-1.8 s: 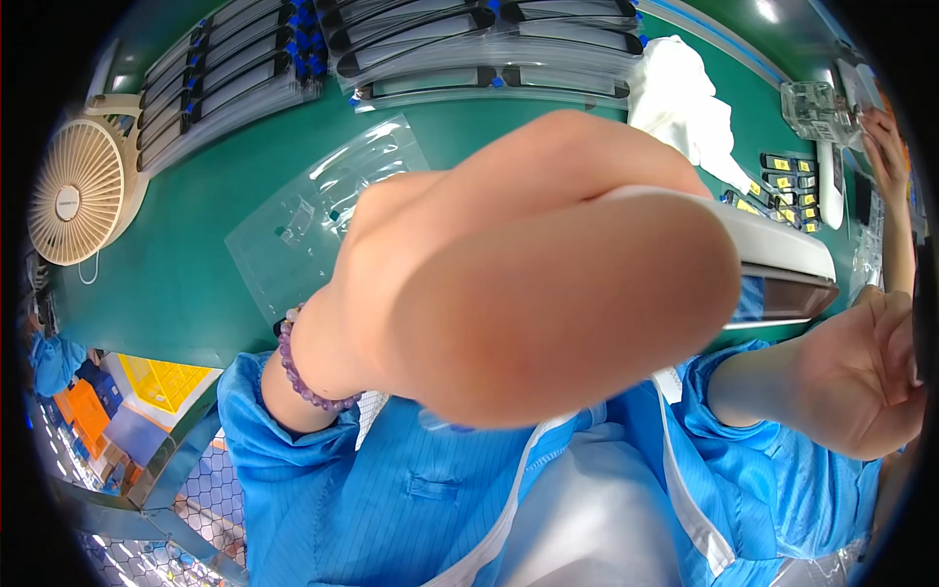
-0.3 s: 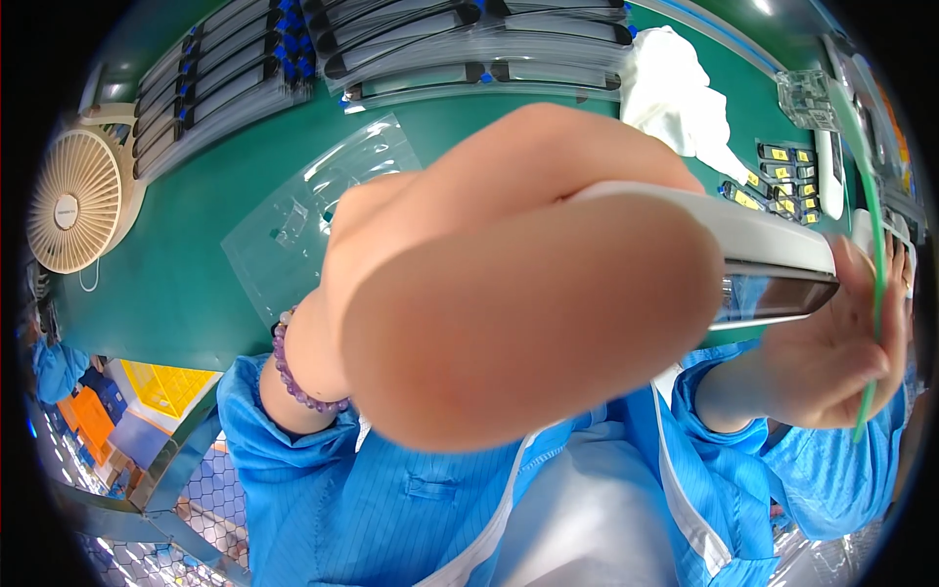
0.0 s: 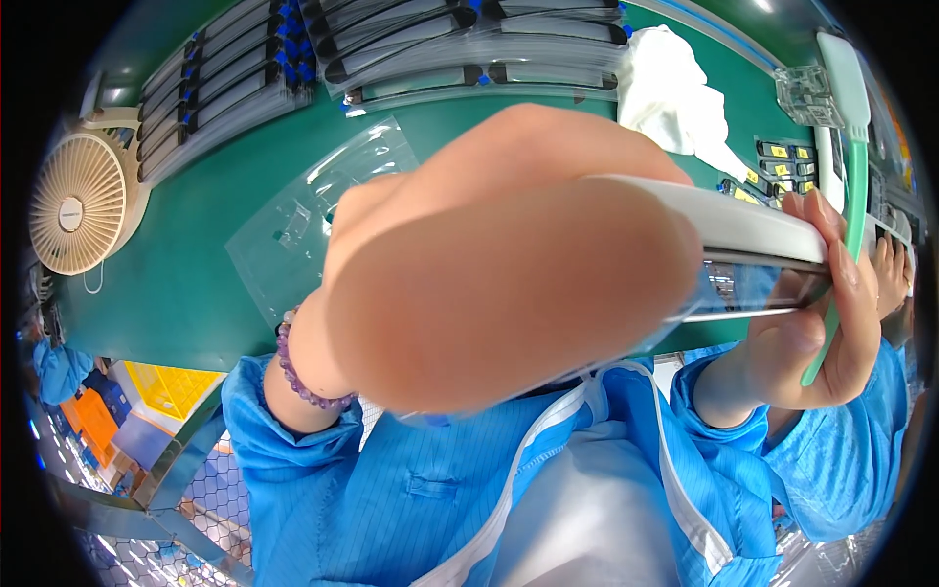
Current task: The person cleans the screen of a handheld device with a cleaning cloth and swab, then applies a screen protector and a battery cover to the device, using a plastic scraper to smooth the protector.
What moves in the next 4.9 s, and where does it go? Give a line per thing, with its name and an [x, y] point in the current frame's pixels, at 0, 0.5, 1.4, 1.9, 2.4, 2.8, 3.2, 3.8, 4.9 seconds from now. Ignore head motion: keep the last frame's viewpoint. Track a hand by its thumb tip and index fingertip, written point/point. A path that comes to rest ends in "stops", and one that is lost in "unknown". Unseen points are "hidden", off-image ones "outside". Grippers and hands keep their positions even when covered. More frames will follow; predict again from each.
white handheld device: [712, 249] [678, 263] [664, 237] [658, 252] [665, 266] [572, 242] [555, 142] outside outside
green cleaning swab: [855, 198] [863, 207] [860, 224] [864, 245] [848, 236] [778, 241] [795, 239] [668, 155] [686, 143]
left hand: [599, 321]/[639, 192] [599, 319]/[686, 194] [522, 397]/[494, 307] [521, 342]/[507, 353] [622, 433]/outside [677, 388]/[737, 421] [620, 184]/[610, 52] outside [436, 221]/[425, 143]
right hand: [806, 344]/[829, 222] [782, 355]/[816, 240] [767, 329]/[803, 228] [753, 353]/[806, 249] [722, 343]/[802, 273] [679, 323]/[746, 276] [744, 260]/[762, 208] [658, 206]/[714, 153] unknown

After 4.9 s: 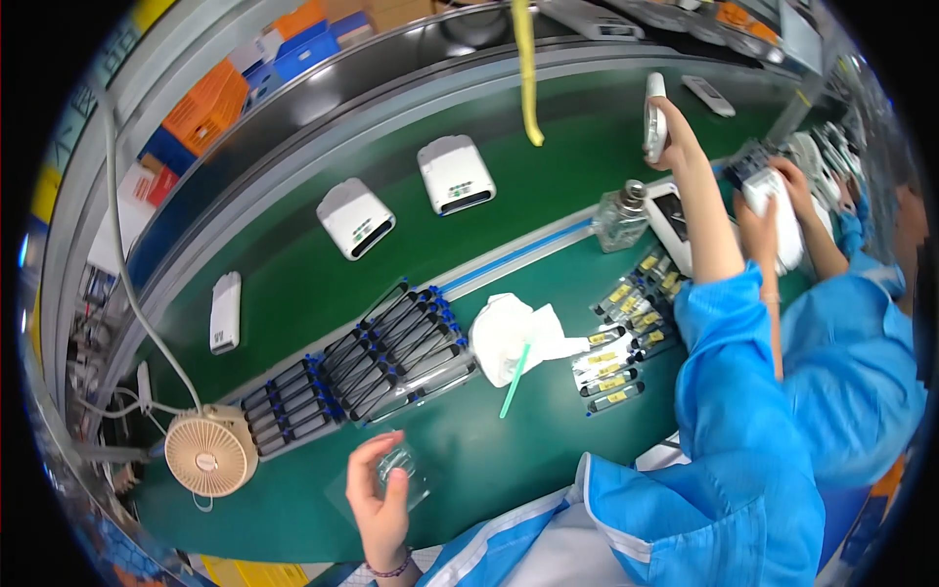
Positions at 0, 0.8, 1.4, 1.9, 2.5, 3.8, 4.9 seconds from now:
white handheld device: [654, 117] [512, 529] [544, 457] [572, 520] [504, 532] [495, 522] [499, 517]
green cleaning swab: [516, 376] [516, 376] [516, 376] [516, 376] [516, 376] [607, 419] [559, 506]
left hand: [408, 470]/[394, 443] [471, 577]/[463, 501] outside [366, 481]/[360, 497] [475, 550]/[404, 496] [508, 548]/[464, 506] [515, 547]/[475, 504]
right hand: [650, 101]/[646, 116] [529, 545]/[515, 507] [539, 491]/[540, 458] [587, 564]/[589, 471] [505, 561]/[485, 516] [660, 405]/[626, 408] [615, 525]/[587, 494]

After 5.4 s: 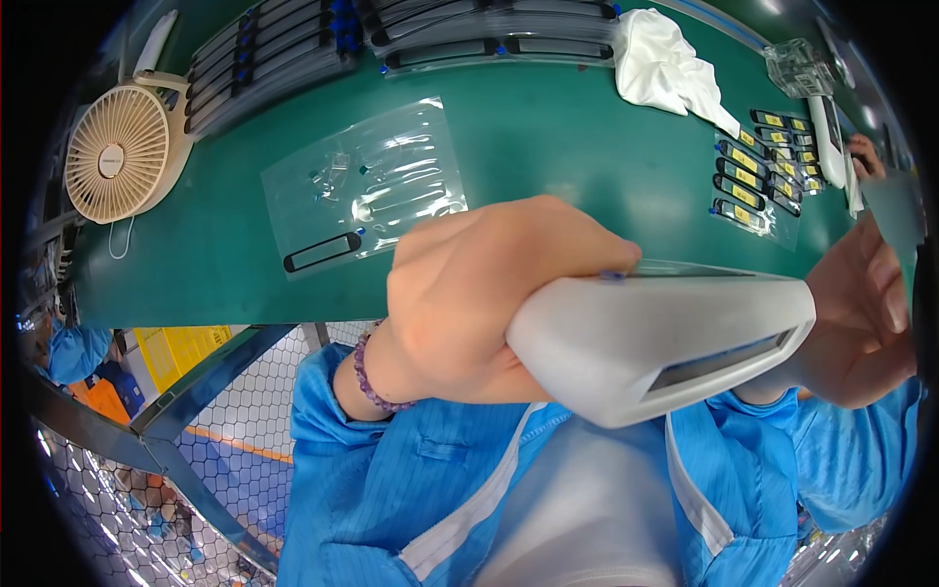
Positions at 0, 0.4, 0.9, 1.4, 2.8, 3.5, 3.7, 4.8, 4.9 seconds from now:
white handheld device: [660, 340] [668, 338] [666, 333] [664, 322] [586, 169] stops
green cleaning swab: [902, 235] [849, 390] [810, 367] [893, 343] [690, 86] stops
black-framed clear window cover: [323, 252] [323, 252] [323, 252] [323, 252] [333, 227] [344, 267] [346, 279] [639, 185] [655, 187]
clear plastic backing sheet: [364, 188] [364, 188] [364, 188] [364, 188] [359, 158] [346, 195] [361, 199] [328, 183] [328, 183]
left hand: [638, 345]/[613, 255] [644, 339]/[611, 252] [647, 345]/[616, 252] [639, 340]/[622, 257] [323, 191]/[270, 164] [308, 230]/[260, 189] [323, 243]/[280, 191] [416, 234]/[339, 180] [548, 287]/[473, 170]

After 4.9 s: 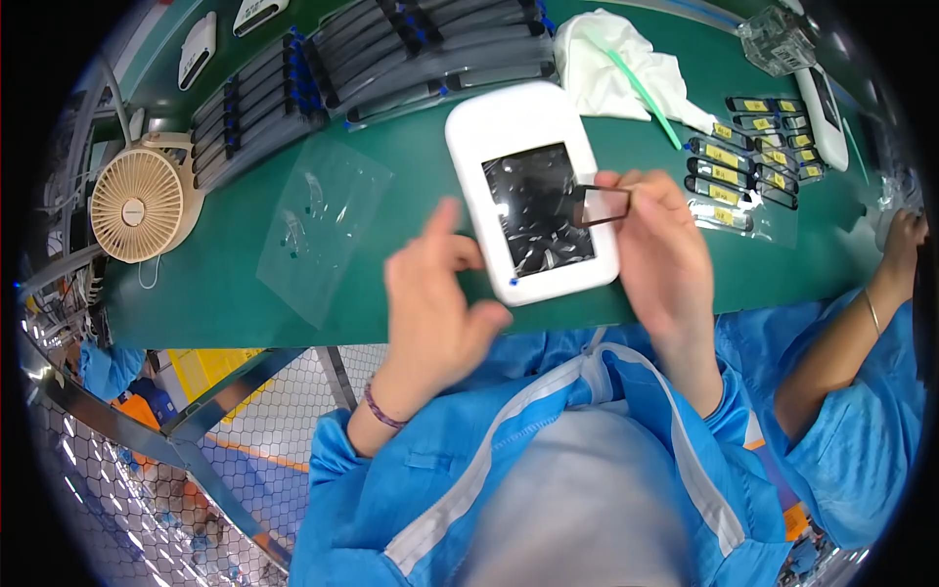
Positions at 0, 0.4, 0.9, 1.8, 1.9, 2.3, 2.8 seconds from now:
white handheld device: [530, 192] [577, 234] [569, 160] [572, 175] [571, 173] [563, 163] [574, 177]
black-framed clear window cover: [602, 205] [806, 279] [709, 181] [526, 127] [534, 128] [542, 126] [557, 163]
left hand: [509, 310]/[435, 208] [525, 258]/[535, 209] [535, 244]/[468, 68] [531, 213]/[489, 126] [530, 212]/[488, 129] [518, 249]/[454, 109] [527, 280]/[470, 129]
right hand: [649, 204]/[647, 206] [774, 230]/[759, 234] [820, 183]/[781, 157] [694, 159]/[706, 159] [691, 164]/[708, 159] [716, 180]/[719, 154] [718, 184]/[718, 153]

